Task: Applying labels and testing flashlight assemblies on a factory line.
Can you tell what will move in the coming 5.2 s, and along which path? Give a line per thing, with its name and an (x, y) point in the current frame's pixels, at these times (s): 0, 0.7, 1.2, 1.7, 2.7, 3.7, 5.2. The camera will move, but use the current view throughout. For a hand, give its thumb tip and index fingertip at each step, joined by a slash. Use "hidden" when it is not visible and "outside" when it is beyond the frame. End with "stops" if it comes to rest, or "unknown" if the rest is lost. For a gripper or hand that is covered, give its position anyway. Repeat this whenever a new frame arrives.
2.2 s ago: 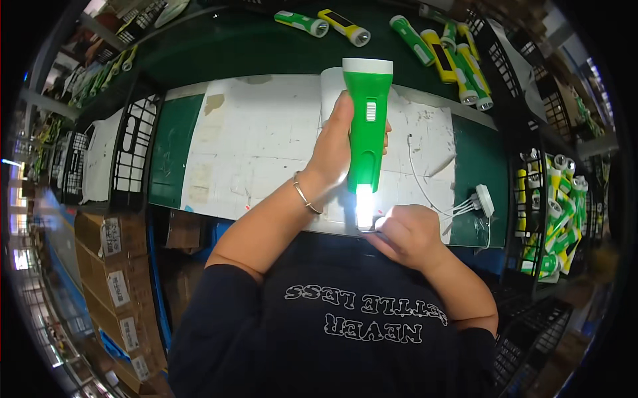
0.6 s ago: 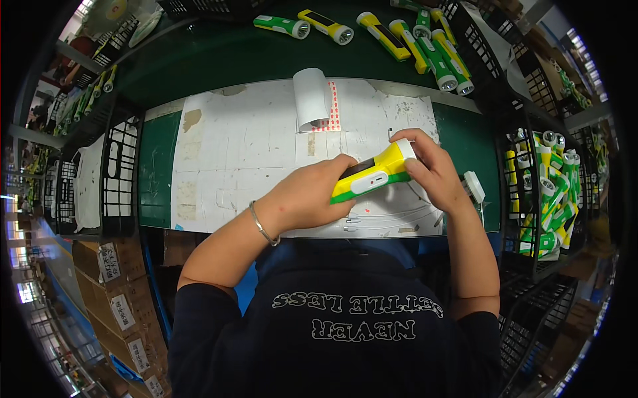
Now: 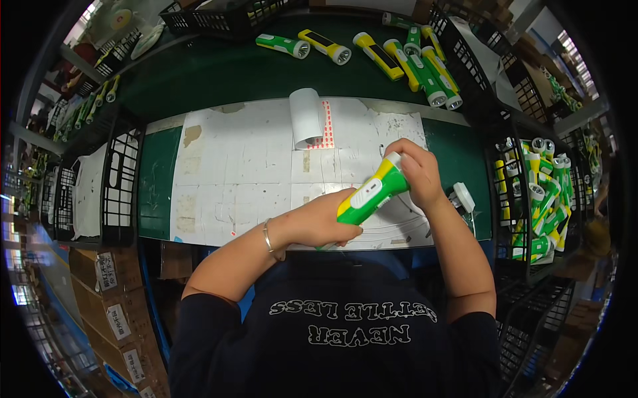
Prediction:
green and yellow flashlight: (369, 195) (343, 187) (345, 189) (355, 184) (364, 224) (344, 186) (347, 194)
left hand: (356, 233)/(368, 211) (346, 161)/(361, 167) (349, 166)/(364, 168) (335, 203)/(343, 173) (353, 264)/(380, 240) (349, 168)/(355, 170) (352, 174)/(360, 174)
right hand: (400, 156)/(388, 161) (411, 150)/(392, 157) (410, 157)/(392, 163) (390, 207)/(392, 157) (417, 186)/(393, 179) (410, 152)/(390, 161) (405, 163)/(390, 163)

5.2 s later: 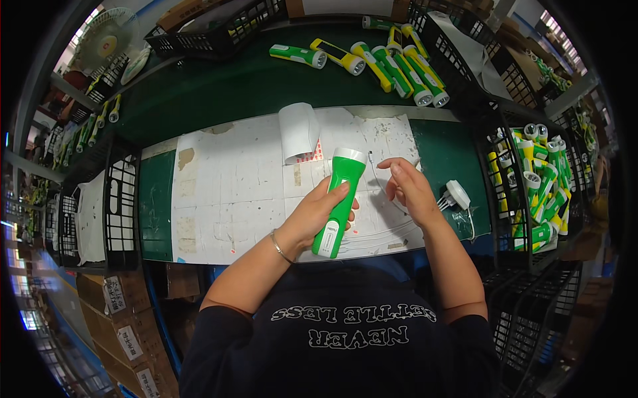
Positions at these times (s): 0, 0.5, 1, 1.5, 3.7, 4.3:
green and yellow flashlight: (339, 203) (341, 188) (333, 181) (330, 169) (544, 176) (543, 177)
white charging cable: (380, 186) (381, 191) (381, 195) (379, 188) (378, 208) (378, 208)
left hand: (342, 182)/(351, 182) (292, 209)/(296, 183) (337, 207)/(325, 176) (338, 195)/(320, 164) (336, 179)/(348, 160) (324, 188)/(332, 174)
right hand: (393, 167)/(379, 168) (389, 209)/(389, 159) (371, 173)/(378, 167) (363, 169)/(365, 166) (535, 186)/(541, 200) (400, 103)/(415, 84)

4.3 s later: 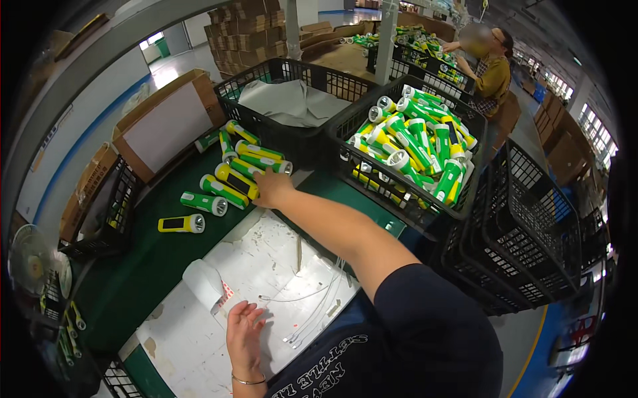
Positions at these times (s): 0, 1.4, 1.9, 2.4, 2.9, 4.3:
green and yellow flashlight: (249, 170) (256, 325) (257, 325) (259, 316) (258, 310) (257, 318)
white charging cable: (294, 298) (294, 299) (304, 297) (312, 296) (306, 296) hidden
left hand: (244, 319)/(245, 304) (229, 307)/(250, 299) (231, 310)/(252, 300) (236, 298)/(259, 289) (243, 293)/(252, 287) (265, 328)/(248, 303)
right hand: (257, 202)/(257, 176) (279, 295)/(270, 283) (291, 305)/(288, 303) (298, 301)/(296, 300) (290, 302)/(290, 301) (283, 310)/(256, 281)

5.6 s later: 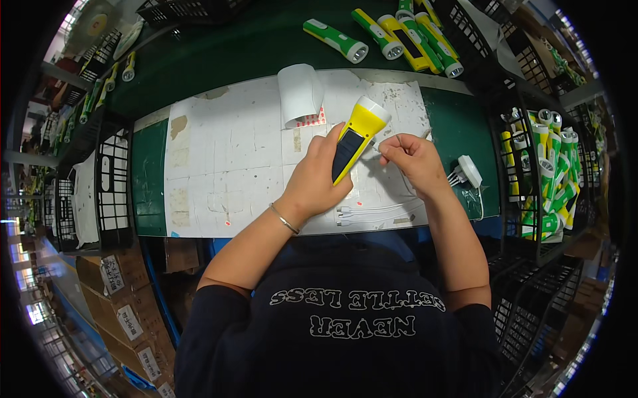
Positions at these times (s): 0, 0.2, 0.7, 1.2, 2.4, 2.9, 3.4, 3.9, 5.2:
green and yellow flashlight: (353, 145) (351, 147) (352, 149) (353, 142) (377, 141) (366, 159) (380, 186) (564, 141) hidden
green and yellow flashlight: (335, 40) (335, 40) (335, 40) (335, 40) (335, 40) (335, 40) (335, 40) (335, 40) (386, 162)
left hand: (344, 179)/(338, 129) (345, 180)/(342, 130) (346, 181)/(343, 132) (346, 164)/(331, 123) (382, 186)/(380, 136) (384, 176)/(373, 115) (399, 209)/(395, 126) (340, 139)/(333, 93) (344, 127)/(393, 142)
right hand: (380, 149)/(377, 149) (380, 151)/(377, 153) (379, 154)/(377, 156) (379, 150)/(378, 153) (368, 196)/(379, 159) (374, 208)/(381, 175) (375, 236)/(354, 200) (548, 160)/(555, 171) (398, 95)/(370, 85)

